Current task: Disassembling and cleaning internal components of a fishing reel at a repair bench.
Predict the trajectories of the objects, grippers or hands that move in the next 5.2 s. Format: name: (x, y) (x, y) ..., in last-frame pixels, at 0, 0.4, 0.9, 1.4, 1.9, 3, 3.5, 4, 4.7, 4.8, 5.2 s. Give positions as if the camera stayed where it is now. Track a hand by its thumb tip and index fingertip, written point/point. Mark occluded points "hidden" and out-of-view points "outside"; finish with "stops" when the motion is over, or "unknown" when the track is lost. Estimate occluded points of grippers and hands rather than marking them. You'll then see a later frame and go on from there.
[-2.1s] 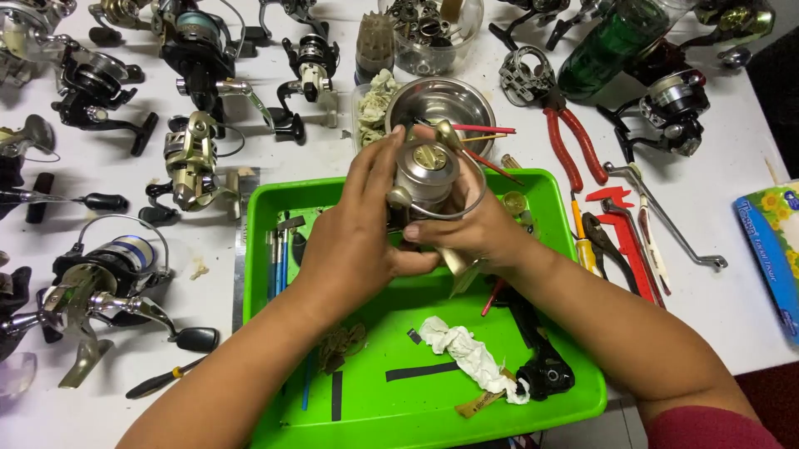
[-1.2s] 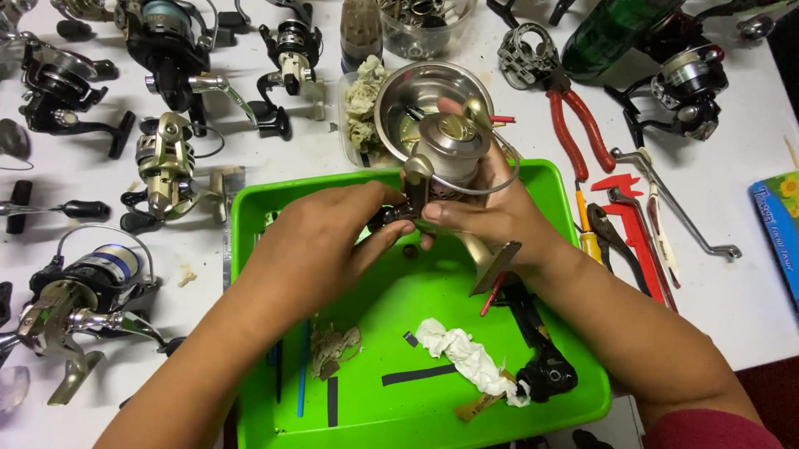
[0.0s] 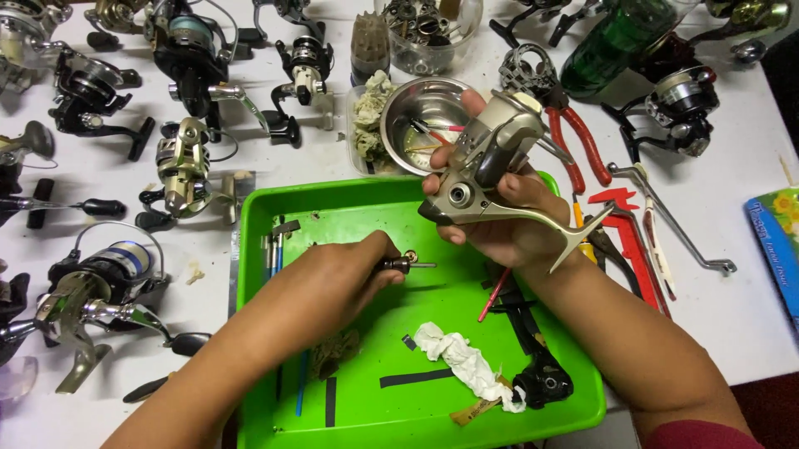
silver spinning reel body: (487, 168) (485, 173) (476, 176) (470, 176) (383, 281) (319, 377) (336, 364) stops
reel crank handle with black knob: (390, 266) (380, 270) (365, 292) (358, 292) (217, 210) (379, 208) (377, 222) (362, 245) (370, 229) (374, 224) (350, 191)
left hand: (399, 281)/(381, 266) (394, 278)/(388, 268) (387, 272)/(383, 274) (375, 279)/(373, 274) (193, 171)/(196, 138) (400, 171)/(406, 166) (369, 189)/(386, 190) (369, 204)/(379, 219) (389, 190)/(395, 203) (386, 187)/(399, 196) (350, 146)/(364, 150)
right hand: (504, 182)/(468, 95) (502, 186)/(462, 103) (486, 191)/(452, 107) (478, 196)/(451, 104) (382, 325)/(374, 240) (365, 367)/(298, 336) (422, 230)/(422, 206) (391, 224)/(382, 191) (537, 297)/(532, 296) (524, 326)/(520, 324) (525, 288)/(519, 266)

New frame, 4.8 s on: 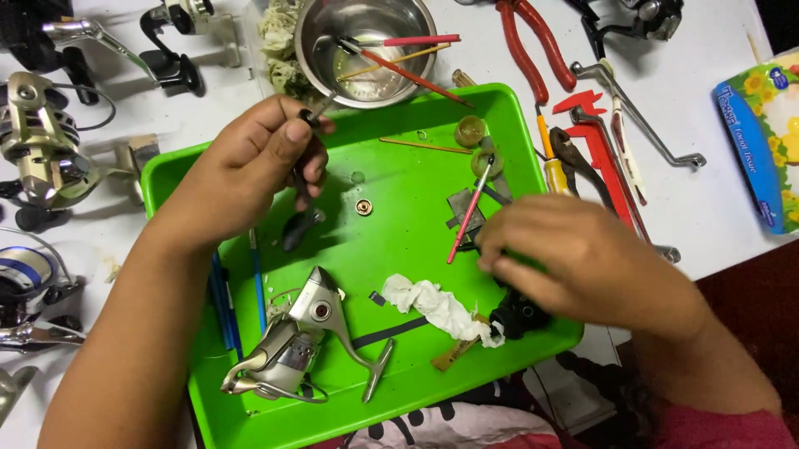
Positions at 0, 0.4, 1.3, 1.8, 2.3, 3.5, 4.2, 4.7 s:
reel crank handle with black knob: (300, 178) (258, 141) (281, 131) (278, 131) (281, 140) (288, 150) (288, 144) (285, 130)
thin yellow wooden stick: (395, 60) (395, 60) (375, 69) outside outside (368, 121) (434, 81) outside
pink-handled small brush: (412, 40) (412, 40) (383, 41) (398, 28) stops
left hand: (302, 128)/(326, 138) (236, 78)/(265, 83) (299, 120)/(305, 102) (302, 121)/(307, 107) (310, 130)/(310, 122) (320, 144)/(319, 134) (317, 140)/(316, 121) (313, 145)/(306, 114)
right hand: (491, 265)/(487, 264) (487, 224)/(479, 200) (428, 42)/(424, 45) (417, 13)/outside (438, 3)/outside (345, 125)/(341, 109) (404, 92)/(412, 62) (448, 16)/outside

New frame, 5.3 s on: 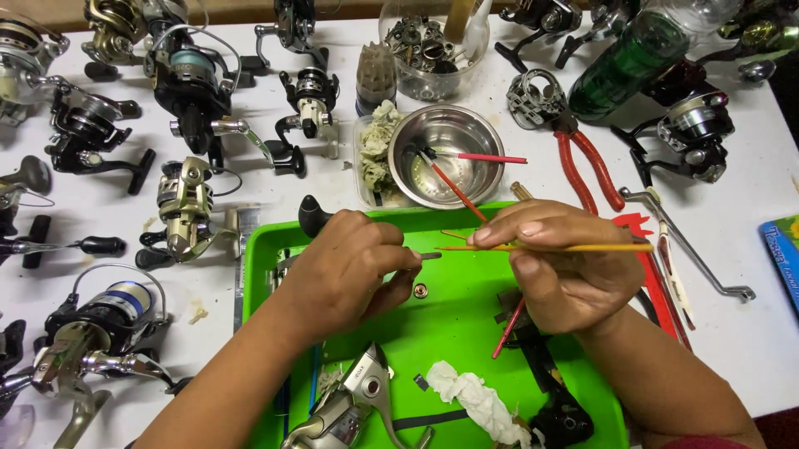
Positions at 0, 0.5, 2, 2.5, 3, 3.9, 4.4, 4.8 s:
reel crank handle with black knob: (387, 262) (377, 235) (376, 271) (367, 263) (376, 279) (364, 246) (375, 238) (381, 247)
thin yellow wooden stick: (544, 248) (495, 184) (460, 248) (438, 198) (436, 213) (474, 206) (498, 217) (483, 220)
left hand: (412, 269)/(409, 258) (390, 246)/(393, 228) (376, 216)/(393, 232) (371, 203)/(396, 211) (382, 213)/(404, 217) (384, 212)/(383, 197) (401, 230)/(399, 215) (406, 241)/(406, 225)
right hand: (525, 252)/(529, 233) (495, 190)/(494, 173) (442, 259)/(459, 250) (448, 205)/(447, 198) (442, 216)/(435, 211) (473, 207)/(457, 193) (461, 219)/(459, 206) (450, 222)/(444, 211)

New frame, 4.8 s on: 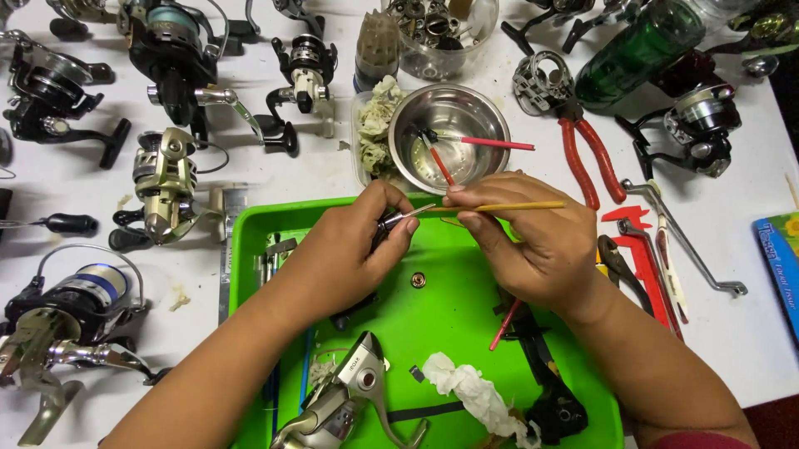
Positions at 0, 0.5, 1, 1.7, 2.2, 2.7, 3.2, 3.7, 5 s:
reel crank handle with black knob: (381, 233) (381, 234) (382, 232) (381, 229) (381, 230) (380, 231) (378, 228) (348, 226) (288, 204)
thin yellow wooden stick: (497, 207) (456, 256) (478, 253) (514, 233) (496, 240) (473, 261) (487, 257) (517, 232) (549, 187)
left hand: (407, 228)/(408, 211) (412, 232)/(403, 219) (412, 230)/(403, 218) (408, 227)/(402, 218) (411, 230)/(403, 221) (410, 229)/(402, 218) (409, 225)/(401, 214) (356, 166)/(379, 181) (245, 143)/(282, 154)
right hand: (461, 208)/(455, 196) (432, 249)/(435, 234) (443, 236)/(439, 227) (469, 225)/(469, 208) (456, 231)/(454, 213) (439, 243)/(439, 237) (453, 238)/(447, 225) (470, 219)/(475, 212) (500, 191)/(500, 183)

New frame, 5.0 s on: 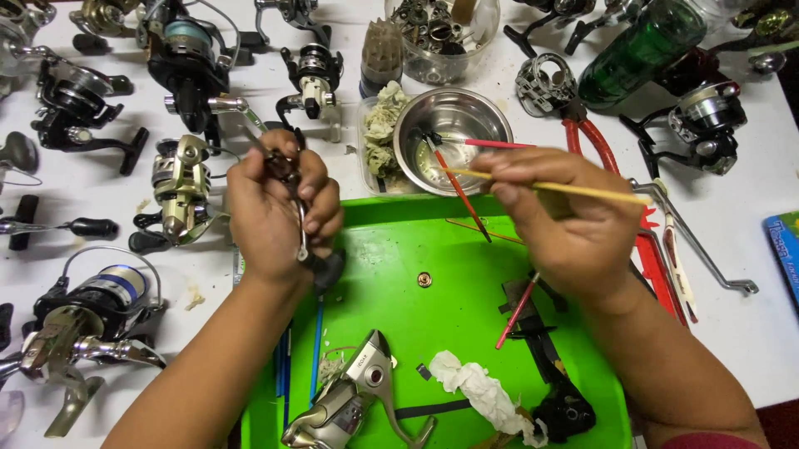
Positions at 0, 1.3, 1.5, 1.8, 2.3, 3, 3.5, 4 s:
reel crank handle with black knob: (297, 206) (300, 209) (300, 207) (302, 208) (328, 214) (359, 241) (377, 264) (382, 262)
thin yellow wooden stick: (547, 186) (374, 113) (371, 110) (368, 104) (417, 120) (531, 157) (539, 224) (516, 220)
left hand: (256, 148)/(291, 158) (266, 152)/(291, 152) (267, 152)/(293, 151) (269, 152)/(294, 152) (313, 150)/(338, 168) (358, 200)/(375, 197) (374, 208)/(413, 215) (380, 212)/(423, 215)
right hand: (500, 191)/(499, 183) (370, 135)/(378, 127) (368, 133)/(376, 123) (365, 121)/(375, 116) (379, 119)/(395, 118) (473, 180)/(484, 168) (468, 222)/(489, 221) (455, 221)/(469, 222)

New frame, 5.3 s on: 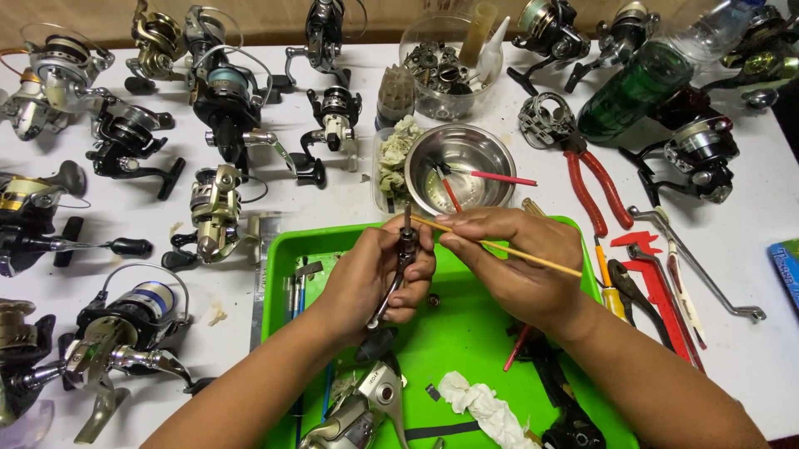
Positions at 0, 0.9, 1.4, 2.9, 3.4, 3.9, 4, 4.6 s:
reel crank handle with black knob: (397, 279) (400, 279) (398, 283) (395, 251) (396, 247) (394, 245) (388, 243) (405, 256)
thin yellow wooden stick: (497, 247) (489, 214) (489, 217) (517, 255) (498, 271) (499, 270) (521, 254) (563, 201)
left hand: (402, 235)/(425, 248) (398, 232)/(426, 232) (396, 239)/(426, 236) (416, 250)/(406, 229) (415, 245)/(410, 224) (413, 245)/(410, 224) (409, 241)/(407, 221) (416, 241)/(428, 227)
right hand: (444, 240)/(460, 231) (459, 218)/(465, 217) (471, 218)/(473, 224) (460, 238)/(477, 240) (448, 243)/(440, 244) (451, 249)/(445, 249) (469, 241)/(474, 231) (507, 214)/(511, 180)

